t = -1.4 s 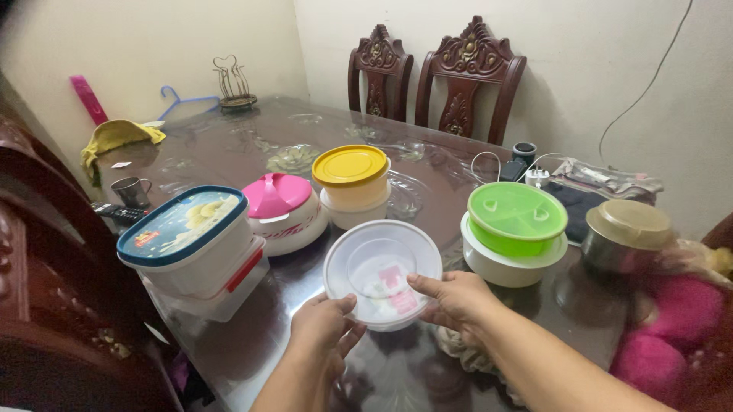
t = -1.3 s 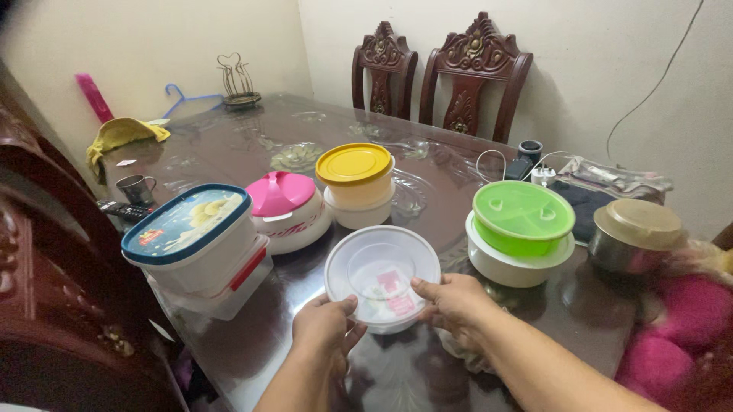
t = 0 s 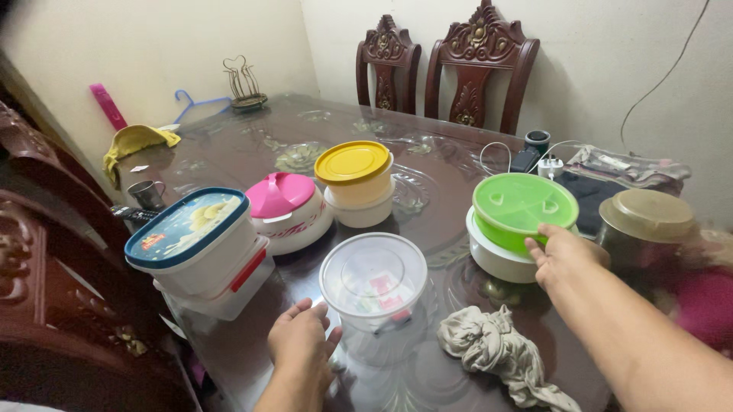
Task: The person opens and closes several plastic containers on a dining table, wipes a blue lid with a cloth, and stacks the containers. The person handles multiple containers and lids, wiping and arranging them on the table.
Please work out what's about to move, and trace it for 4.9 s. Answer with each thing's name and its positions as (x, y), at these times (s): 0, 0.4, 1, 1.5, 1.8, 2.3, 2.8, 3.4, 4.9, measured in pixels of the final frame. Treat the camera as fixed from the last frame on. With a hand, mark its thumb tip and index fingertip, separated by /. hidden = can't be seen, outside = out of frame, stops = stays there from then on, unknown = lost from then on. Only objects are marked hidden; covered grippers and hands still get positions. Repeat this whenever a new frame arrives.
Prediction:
clear round lidded container: (373, 283) (373, 283) (373, 283) (373, 283) (373, 283) (373, 283) (353, 315) (359, 315) (530, 209)
green round lidded container: (523, 213) (462, 186) (364, 261) (365, 267) (369, 259) (371, 260) (368, 259) (373, 260) (535, 157)
left hand: (322, 306)/(312, 303) (311, 283)/(311, 283) (310, 278)/(320, 279) (318, 281)/(330, 281) (323, 273)/(332, 276) (310, 283)/(312, 279) (323, 297)/(324, 292) (327, 297)/(326, 291) (480, 187)/(481, 182)
right hand: (542, 229)/(557, 231) (505, 198)/(504, 196) (410, 263)/(412, 262) (409, 265)/(408, 266) (412, 257)/(411, 259) (425, 250)/(425, 260) (428, 283)/(424, 276) (426, 286)/(420, 278) (599, 192)/(594, 187)

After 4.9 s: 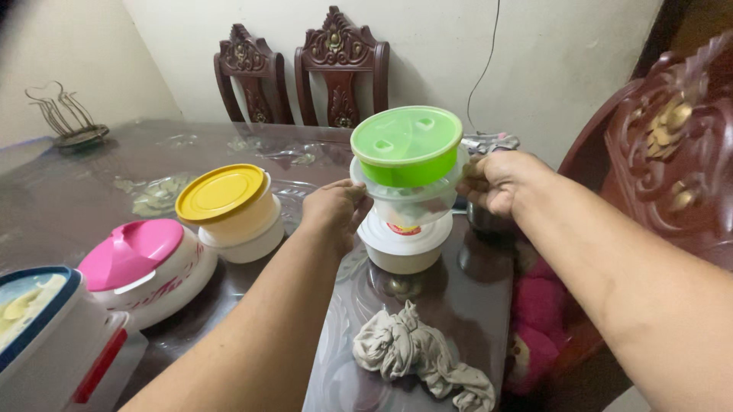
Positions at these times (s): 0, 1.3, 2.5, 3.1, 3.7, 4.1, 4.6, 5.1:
clear round lidded container: (410, 199) (407, 220) stops
green round lidded container: (408, 145) (406, 168) stops
yellow round lid: (220, 191) (220, 191) (220, 191) (220, 191) (212, 186) (214, 188) (260, 264) (257, 347)
translucent white round bowl: (237, 221) (237, 221) (237, 221) (237, 221) (237, 221) (237, 221) (237, 221) (223, 197)
left hand: (362, 185)/(363, 181) (363, 202)/(364, 196) (365, 200)/(366, 195) (362, 217)/(370, 216) (221, 193)/(237, 217) (213, 211)/(201, 219) (197, 257)/(205, 255) (214, 201)/(217, 229)
right hand: (466, 167)/(461, 163) (466, 194)/(461, 187) (448, 156)/(454, 147) (475, 187)/(462, 210) (453, 245)/(453, 251) (427, 264)/(431, 259) (413, 270)/(419, 262) (407, 276)/(413, 267)

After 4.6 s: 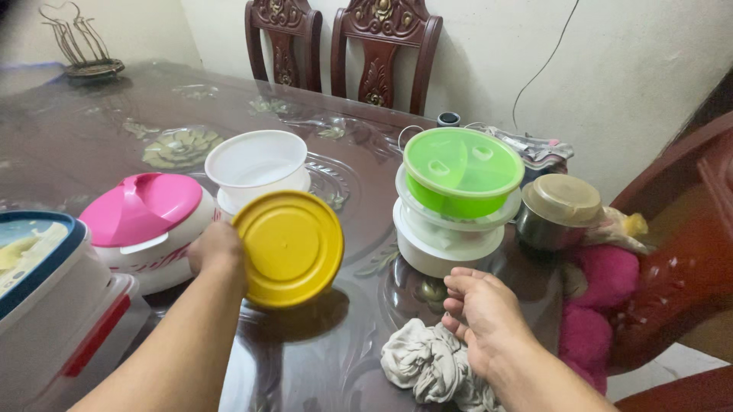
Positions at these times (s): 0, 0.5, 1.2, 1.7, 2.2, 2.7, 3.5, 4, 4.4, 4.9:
yellow round lid: (284, 248) (278, 339) stops
translucent white round bowl: (257, 167) (254, 171) (350, 256) (341, 267) (341, 267) (341, 267) (341, 267) (341, 267) (341, 267) (355, 260)
translucent white round bowl: (233, 208) (233, 208) (233, 208) (272, 214) (308, 186) (327, 274) outside (61, 336) (105, 267) (183, 262)
translucent white round lid: (295, 188) (295, 188) (295, 188) (270, 188) (302, 184) (280, 322) outside (258, 334) (209, 372) (209, 372)
left hand: (216, 228)/(222, 228) (245, 173)/(242, 203) (305, 232)/(300, 238) (262, 217)/(255, 227) (255, 158)/(253, 150) (304, 216)/(311, 195) (196, 371)/(205, 371) outside outside (104, 267)/(98, 277)
right hand: (449, 281)/(455, 273) (442, 287)/(447, 277) (441, 288)/(445, 280) (444, 292)/(449, 283) (420, 230)/(419, 223) (366, 227)/(367, 200) (304, 356)/(314, 330) (332, 299)/(333, 288) (320, 357)/(333, 317) (364, 267)/(381, 279)

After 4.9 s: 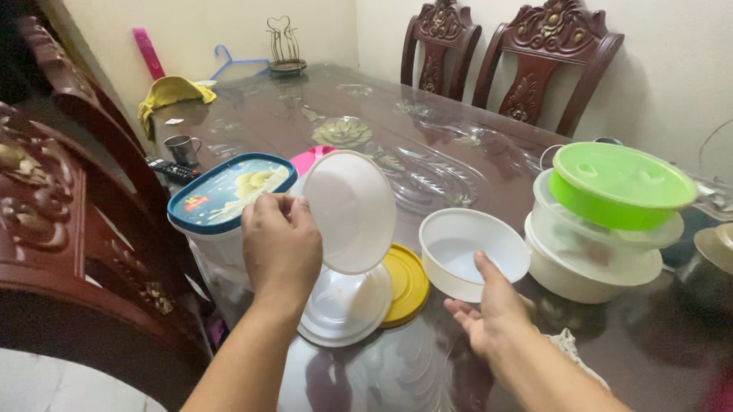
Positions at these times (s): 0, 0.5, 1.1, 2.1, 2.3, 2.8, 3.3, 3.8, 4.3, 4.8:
translucent white round bowl: (473, 253) (460, 188) (436, 182) (411, 201) stops
translucent white round bowl: (344, 212) (393, 207) (409, 227) stops
blue printed ice cream lid: (231, 191) (231, 191) (231, 191) (231, 191) (231, 191) (228, 188) (271, 192) (449, 308) (453, 362) (444, 364)
white ice cream tub: (223, 245) (223, 245) (223, 245) (223, 245) (223, 245) (241, 223) (243, 258) (475, 409) outside outside
left hand: (301, 198)/(292, 205) (366, 206)/(367, 211) (426, 292)/(411, 257) (374, 257)/(365, 233) (341, 230)/(332, 213) (255, 215)/(247, 208) (272, 220)/(274, 216) (457, 378)/(454, 372) outside/(350, 331) outside/(388, 345)
right hand: (478, 264)/(488, 283) (476, 220)/(476, 227) (460, 187)/(466, 206) (437, 217)/(434, 232) (428, 221)/(426, 232) (414, 227)/(413, 236) (428, 212)/(420, 226) (500, 284)/(492, 283) (512, 311)/(510, 298) (469, 307)/(503, 305)

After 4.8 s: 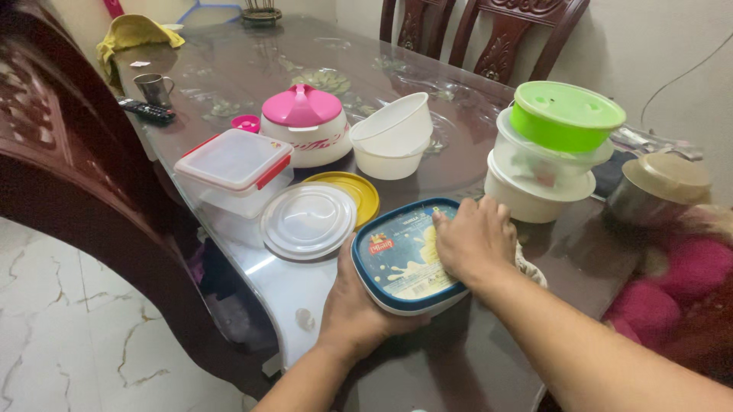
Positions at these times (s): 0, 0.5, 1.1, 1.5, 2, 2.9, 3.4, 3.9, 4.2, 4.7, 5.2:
blue printed ice cream lid: (415, 253) (418, 249) (422, 232) (427, 225) (506, 150) (567, 176) (544, 176) (493, 274) stops
white ice cream tub: (417, 295) (418, 295) (418, 285) (412, 287) (406, 244) (349, 171) (346, 192) (352, 198) (355, 202) (329, 198) (283, 216)
clear plastic bag of white powder: hidden hidden hidden hidden (409, 239) (359, 171) (361, 191) (370, 192) (355, 204) (374, 190) (380, 176)
left hand: (428, 321)/(369, 236) (432, 315)/(368, 238) (424, 310)/(363, 239) (430, 300)/(361, 232) (415, 297)/(323, 222) (381, 231)/(308, 214) (382, 244)/(304, 225) (382, 250)/(305, 217) (394, 254)/(317, 216) (382, 246)/(296, 209) (376, 251)/(281, 213)
right hand: (438, 213)/(466, 215) (428, 214)/(474, 202) (448, 169)/(470, 171) (468, 161)/(468, 159) (587, 122)/(590, 135) (647, 185)/(641, 187) (627, 177)/(624, 179) (517, 193)/(580, 166) (362, 238)/(351, 163) (423, 152)/(415, 148) (428, 119)/(420, 116)

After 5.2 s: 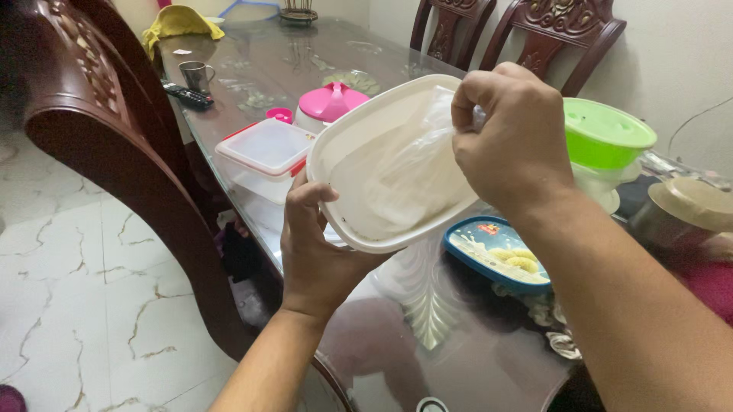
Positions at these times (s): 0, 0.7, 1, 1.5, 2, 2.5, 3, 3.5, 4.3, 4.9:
white ice cream tub: (395, 164) (413, 265) (392, 276) stops
clear plastic bag of white powder: (417, 169) (415, 262) (419, 263) (416, 265) (419, 220) (430, 186) (419, 184) (407, 205) (399, 267) (402, 270)
left hand: (410, 236)/(332, 191) (409, 329)/(355, 242) (423, 278)/(376, 202) (432, 257)/(415, 252) (444, 192)/(434, 193) (425, 150)/(419, 133) (423, 129)/(426, 128) (427, 170)/(434, 154) (376, 227)/(384, 201) (379, 242)/(383, 242)
right hand: (467, 120)/(461, 116) (438, 229)/(433, 216) (429, 225)/(425, 203) (433, 237)/(419, 192) (452, 266)/(420, 210) (411, 238)/(453, 192) (447, 199)/(458, 156) (409, 234)/(439, 216) (416, 257)/(420, 239) (423, 242)/(422, 230)

